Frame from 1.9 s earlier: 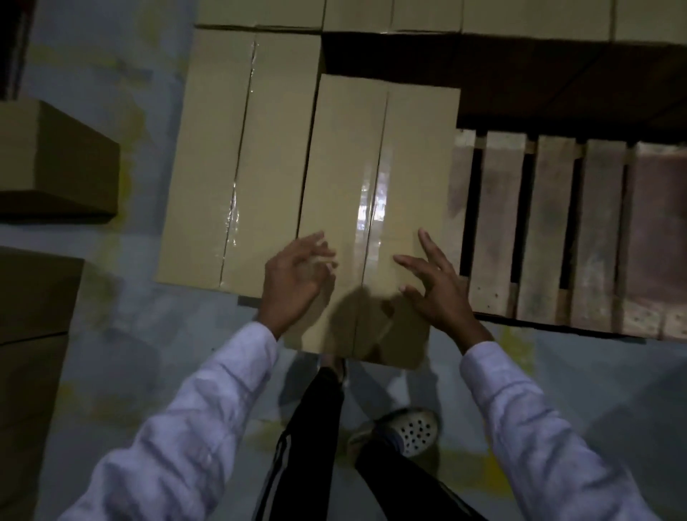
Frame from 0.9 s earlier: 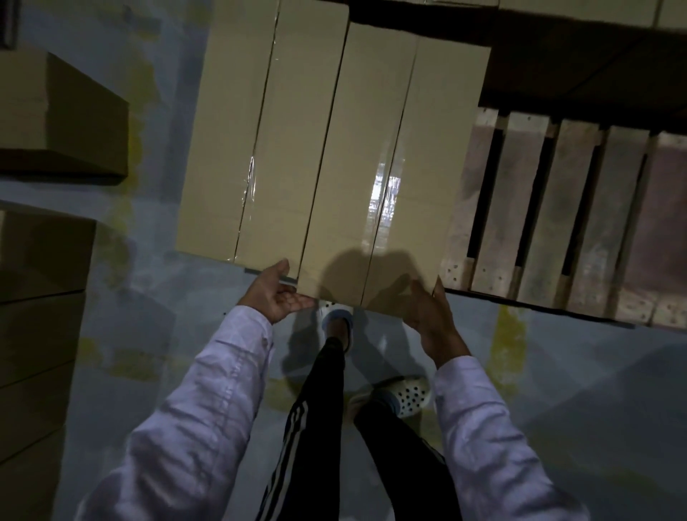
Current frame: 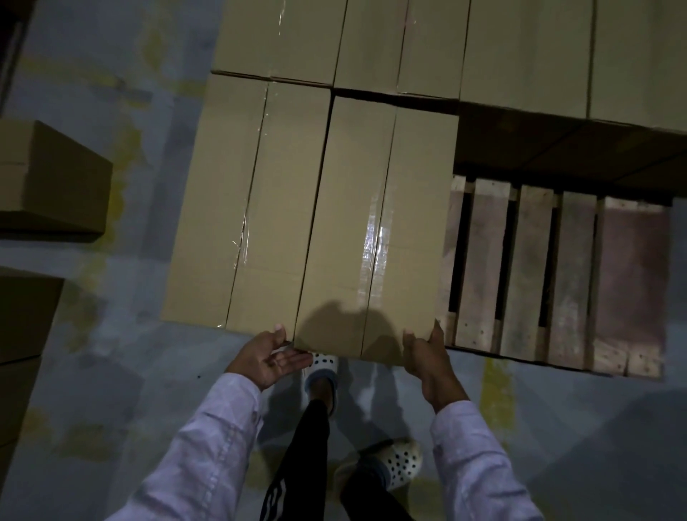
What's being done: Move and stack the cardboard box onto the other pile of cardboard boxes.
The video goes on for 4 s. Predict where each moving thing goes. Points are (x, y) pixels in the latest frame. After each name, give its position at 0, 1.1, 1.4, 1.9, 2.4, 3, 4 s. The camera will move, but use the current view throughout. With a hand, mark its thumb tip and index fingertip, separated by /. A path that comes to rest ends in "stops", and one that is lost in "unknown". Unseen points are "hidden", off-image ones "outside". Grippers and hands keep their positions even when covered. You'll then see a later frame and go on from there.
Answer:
left hand: (286, 324)/(291, 334) (282, 332)/(295, 335) (280, 331)/(294, 334) (282, 333)/(300, 336) (283, 356)/(287, 320) (291, 337)/(293, 315) (323, 309)/(314, 288)
right hand: (405, 324)/(425, 312) (407, 318)/(430, 303) (407, 317)/(432, 301) (400, 318)/(445, 307) (339, 347)/(339, 313) (337, 337)/(334, 307) (370, 303)/(401, 275)

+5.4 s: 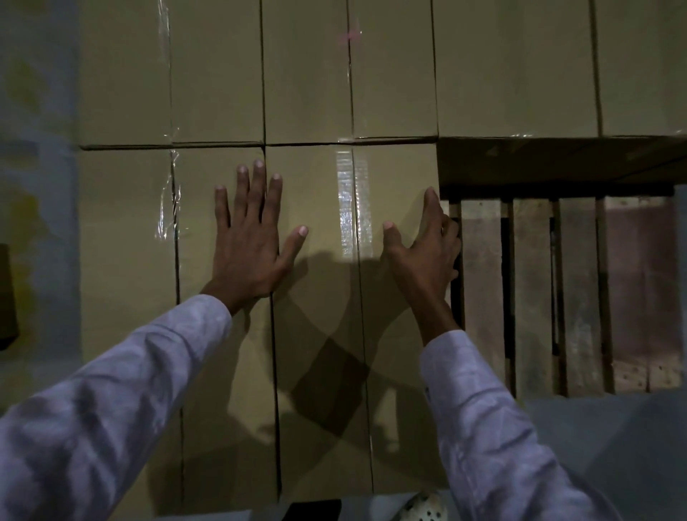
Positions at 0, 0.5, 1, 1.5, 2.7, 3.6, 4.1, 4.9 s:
taped brown cardboard box: (360, 312) (363, 311) (362, 302) (363, 269) (365, 281) (366, 301) stops
left hand: (300, 223)/(272, 170) (300, 210)/(273, 157) (296, 220)/(264, 168) (288, 476)/(255, 384) (294, 492)/(262, 408) (294, 291)/(261, 234) (297, 244)/(263, 187) (307, 190)/(280, 133)
right hand: (389, 220)/(435, 186) (390, 225)/(417, 191) (376, 232)/(396, 196) (292, 432)/(288, 384) (292, 483)/(288, 409) (346, 259)/(369, 228) (363, 216)/(413, 192) (336, 179)/(352, 136)

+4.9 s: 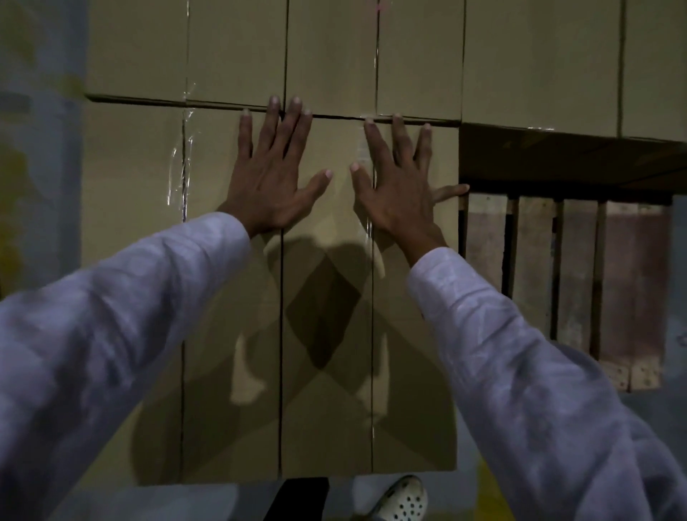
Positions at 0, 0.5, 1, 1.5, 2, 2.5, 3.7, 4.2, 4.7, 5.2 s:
left hand: (325, 166)/(302, 104) (328, 165)/(303, 103) (330, 166)/(309, 107) (357, 407)/(334, 347) outside unknown
right hand: (355, 157)/(375, 114) (369, 141)/(402, 118) (387, 182)/(411, 155) (434, 388)/(453, 333) unknown

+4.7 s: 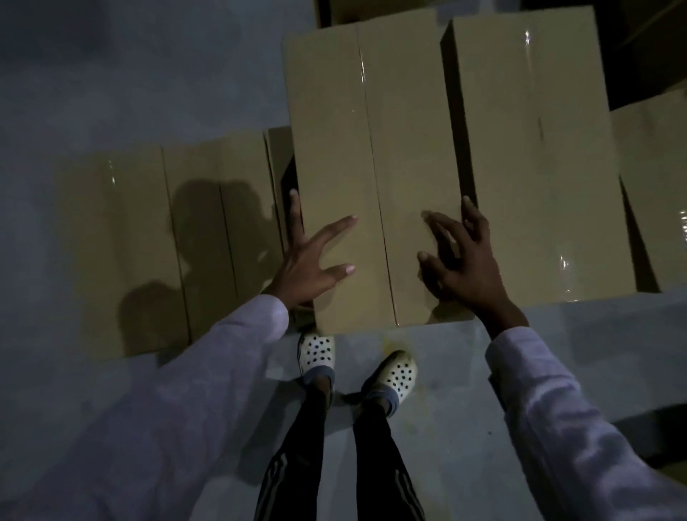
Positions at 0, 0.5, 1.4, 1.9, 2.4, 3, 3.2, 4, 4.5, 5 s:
taped brown cardboard box: (378, 177) (384, 173) (622, 502) hidden hidden outside outside outside outside outside
left hand: (350, 263)/(349, 213) (357, 248)/(334, 176) unknown
right hand: (423, 250)/(434, 211) (415, 255)/(453, 186) unknown

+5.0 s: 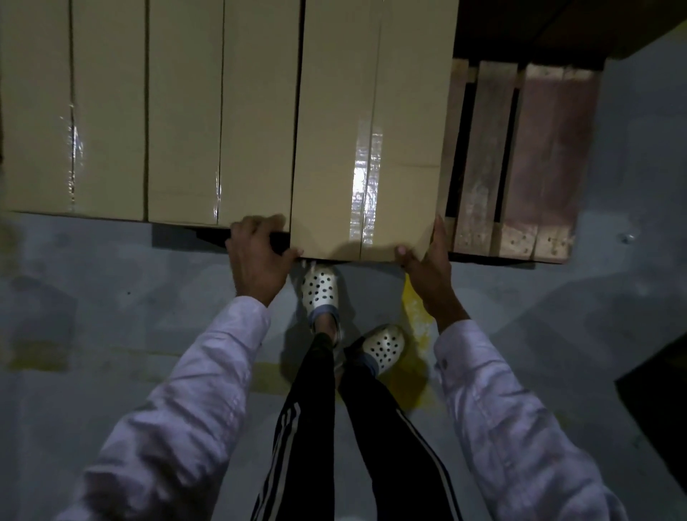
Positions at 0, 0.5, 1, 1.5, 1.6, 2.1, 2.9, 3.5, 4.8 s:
taped brown cardboard box: (374, 116) (372, 113) (375, 104) (373, 94) (374, 91) (374, 91) (374, 94) (374, 99) (378, 123)
left hand: (298, 249)/(280, 224) (293, 258)/(281, 220) (291, 246)/(279, 224) (294, 238)/(283, 215) (293, 238)/(282, 216) (290, 238)/(280, 214) (291, 242)/(282, 220) (297, 177)/(285, 176) outside
right hand: (397, 244)/(434, 211) (398, 244)/(435, 211) (400, 234)/(436, 201) (399, 222)/(436, 191) (399, 221)/(435, 189) (399, 221)/(436, 188) (402, 225)/(440, 191) (392, 179)/(433, 135) outside

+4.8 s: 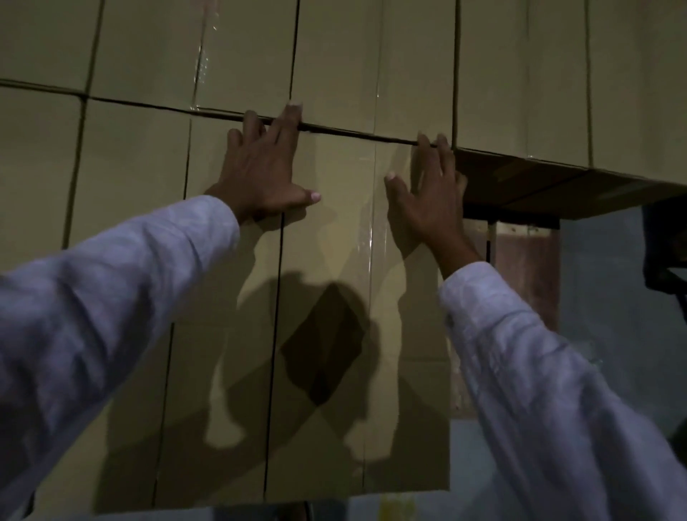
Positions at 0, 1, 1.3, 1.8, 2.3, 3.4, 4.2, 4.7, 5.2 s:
left hand: (317, 191)/(295, 103) (333, 253)/(304, 172) outside/(302, 442) unknown
right hand: (390, 171)/(423, 136) (410, 250)/(430, 210) (415, 473)/(436, 407) unknown

